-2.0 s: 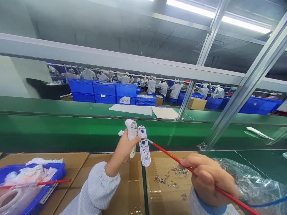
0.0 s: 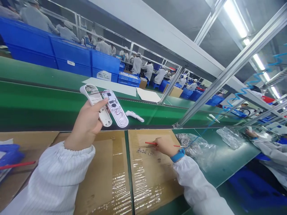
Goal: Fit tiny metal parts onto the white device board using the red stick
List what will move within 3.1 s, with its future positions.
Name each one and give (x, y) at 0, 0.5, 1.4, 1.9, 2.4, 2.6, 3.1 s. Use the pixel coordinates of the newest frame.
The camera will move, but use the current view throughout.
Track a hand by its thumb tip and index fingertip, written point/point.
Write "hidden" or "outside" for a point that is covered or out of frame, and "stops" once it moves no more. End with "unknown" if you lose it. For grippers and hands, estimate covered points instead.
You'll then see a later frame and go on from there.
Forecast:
white device with opened casing and circuit board: (107, 107) (110, 109) (125, 116) (121, 117) (120, 118) (119, 118) (122, 116)
thin red stick: (163, 145) (163, 142) (148, 134) (146, 136) (145, 136) stops
left hand: (110, 98)/(104, 92) (110, 101)/(108, 96) (123, 111)/(124, 108) (120, 112)/(118, 109) (119, 113)/(117, 110) (119, 114)/(115, 109) (123, 113)/(118, 107)
right hand: (153, 147)/(156, 145) (151, 143)/(153, 143) (133, 132)/(131, 132) (133, 132)/(132, 134) stops

